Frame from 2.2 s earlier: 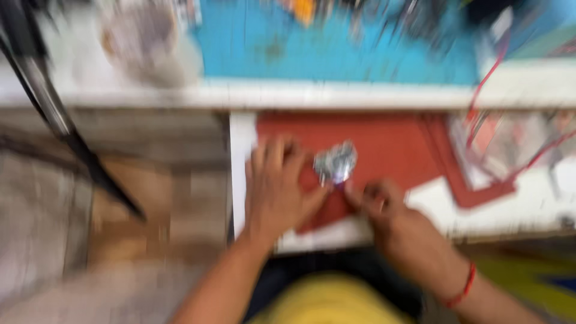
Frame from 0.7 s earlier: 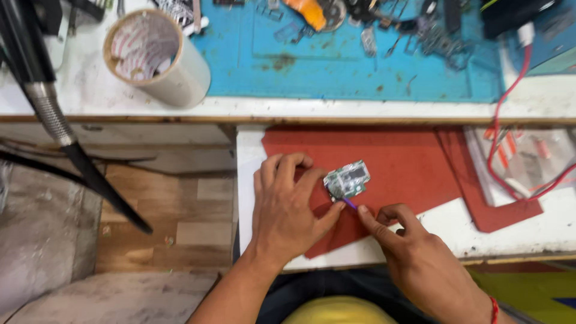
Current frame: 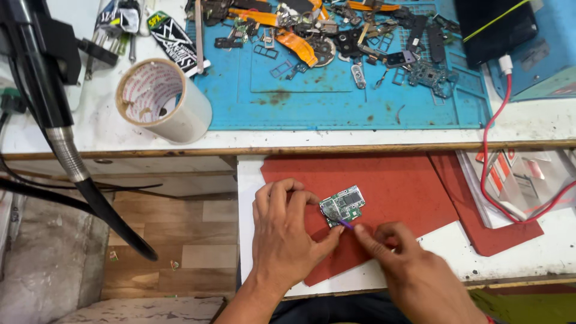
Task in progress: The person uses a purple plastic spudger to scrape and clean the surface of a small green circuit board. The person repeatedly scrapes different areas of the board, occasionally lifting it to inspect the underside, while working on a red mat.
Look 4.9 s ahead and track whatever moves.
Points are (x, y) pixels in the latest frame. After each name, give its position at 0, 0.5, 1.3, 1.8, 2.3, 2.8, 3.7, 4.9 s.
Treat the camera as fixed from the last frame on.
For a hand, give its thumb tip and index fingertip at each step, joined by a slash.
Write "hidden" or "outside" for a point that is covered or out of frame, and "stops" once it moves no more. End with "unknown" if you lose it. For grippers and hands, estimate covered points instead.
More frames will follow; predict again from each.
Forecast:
small green circuit board: (342, 205) (340, 207) (342, 210) (343, 208) (343, 213) (347, 217) (341, 241) (348, 213)
purple-handled cleaning tool: (344, 222) (351, 199) (343, 224) (342, 226) (363, 203) (364, 213) (358, 223) (355, 220)
left hand: (337, 232)/(314, 204) (338, 235)/(313, 198) (337, 238)/(317, 204) (337, 236)/(317, 205) (339, 238)/(318, 208) (345, 244)/(324, 212) (361, 285)/(339, 241) (342, 237)/(331, 196)
right hand: (389, 263)/(355, 224) (398, 246)/(366, 203) (387, 262)/(350, 222) (390, 265)/(352, 226) (404, 250)/(378, 210) (399, 258)/(377, 219) (387, 257)/(368, 227) (388, 260)/(358, 224)

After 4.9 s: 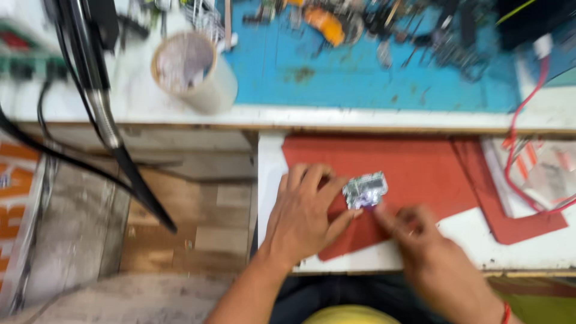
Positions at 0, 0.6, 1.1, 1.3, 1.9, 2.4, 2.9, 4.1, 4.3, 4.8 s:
small green circuit board: (364, 191) (362, 192) (367, 190) (365, 190) (362, 182) (366, 200) (372, 201) (363, 191) (364, 188) (371, 192)
purple-handled cleaning tool: (370, 201) (382, 182) (373, 196) (385, 191) (365, 195) (372, 204) (378, 199) (359, 210) (365, 203) (381, 212)
left hand: (357, 214)/(349, 174) (356, 215)/(339, 184) (362, 211)/(343, 178) (360, 212)/(343, 180) (354, 208)/(338, 177) (352, 224)/(341, 190) (363, 220)/(348, 186) (356, 209)/(338, 181) (358, 210)/(340, 179) (363, 212)/(344, 182)
right hand: (401, 241)/(373, 204) (417, 229)/(396, 186) (404, 239)/(379, 202) (412, 232)/(396, 196) (398, 232)/(378, 202) (404, 232)/(381, 207) (431, 239)/(391, 201) (392, 254)/(367, 213) (398, 244)/(371, 206) (426, 263)/(390, 212)

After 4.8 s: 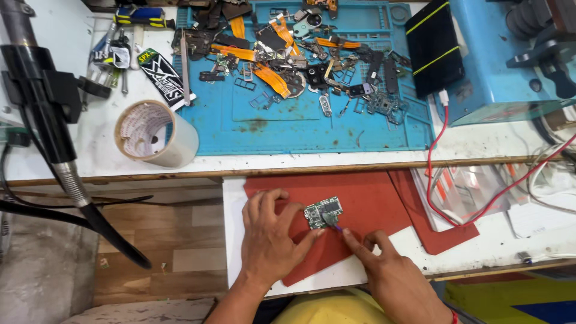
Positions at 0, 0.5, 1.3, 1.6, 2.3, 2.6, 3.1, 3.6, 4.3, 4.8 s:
purple-handled cleaning tool: (336, 227) (327, 217) (322, 217) (323, 231) (319, 227) (333, 206) (327, 208) (315, 229) (321, 225) (335, 216)
right hand: (375, 268)/(343, 226) (364, 249)/(336, 213) (361, 250)/(331, 218) (363, 264)/(332, 226) (359, 263)/(329, 226) (370, 243)/(344, 205) (364, 252)/(337, 212) (349, 261)/(322, 228) (354, 256)/(328, 224) (373, 252)/(346, 213)

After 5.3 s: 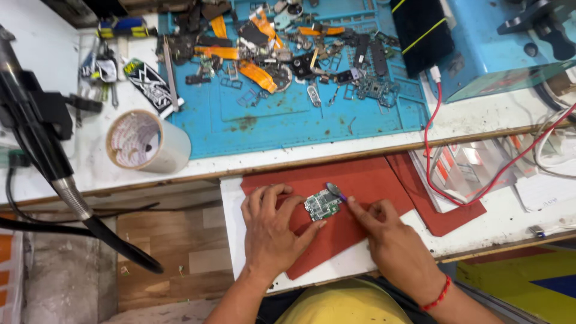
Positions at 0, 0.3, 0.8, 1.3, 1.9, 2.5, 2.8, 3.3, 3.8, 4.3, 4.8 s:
purple-handled cleaning tool: (341, 196) (333, 219) (325, 213) (337, 224) (328, 217) (344, 190) (332, 204) (331, 206) (338, 204) (333, 188) (331, 189)
left hand: (323, 228)/(302, 204) (323, 225)/(302, 201) (320, 225)/(301, 199) (322, 229)/(300, 194) (320, 224)/(296, 189) (322, 224)/(301, 200) (322, 224)/(302, 201) (322, 223)/(301, 201) (317, 219)/(305, 194) (316, 220)/(303, 195) (318, 222)/(302, 198)
right hand: (375, 236)/(352, 198) (368, 256)/(341, 218) (363, 245)/(332, 212) (382, 262)/(349, 222) (370, 249)/(336, 212) (376, 225)/(355, 188) (364, 237)/(339, 201) (363, 238)/(337, 204) (372, 236)/(346, 200) (371, 225)/(345, 188) (368, 223)/(341, 188)

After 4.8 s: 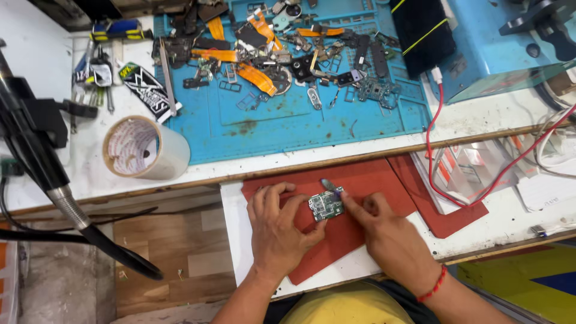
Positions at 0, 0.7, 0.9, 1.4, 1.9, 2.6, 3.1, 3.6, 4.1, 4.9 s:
purple-handled cleaning tool: (335, 192) (347, 210) (332, 210) (339, 195) (345, 197) (331, 212) (336, 209) (341, 196) (344, 200) (344, 192)
right hand: (374, 225)/(346, 190) (379, 243)/(354, 206) (373, 245)/(341, 208) (379, 234)/(352, 193) (380, 244)/(356, 197) (367, 247)/(337, 208) (369, 244)/(342, 206) (381, 237)/(356, 193) (380, 233)/(355, 200) (373, 226)/(352, 196)

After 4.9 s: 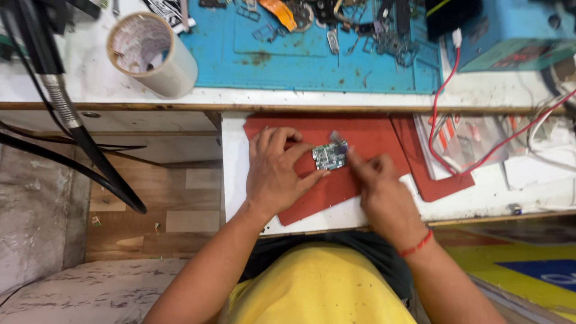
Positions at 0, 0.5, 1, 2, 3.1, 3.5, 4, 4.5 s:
small green circuit board: (330, 156) (335, 151) (333, 152) (337, 150) stops
purple-handled cleaning tool: (343, 147) (331, 158) (352, 145) (336, 164) (356, 144) (352, 156) (354, 148) (348, 148)
left hand: (324, 177)/(311, 151) (326, 174)/(313, 139) (325, 176)/(313, 145) (328, 170)/(315, 143) stops
right hand: (366, 184)/(350, 150) (364, 197)/(340, 161) (378, 190)/(364, 151) (366, 198)/(344, 163) (380, 188)/(366, 148) (376, 196)/(360, 153) (379, 189)/(367, 151) (377, 193)/(358, 148)

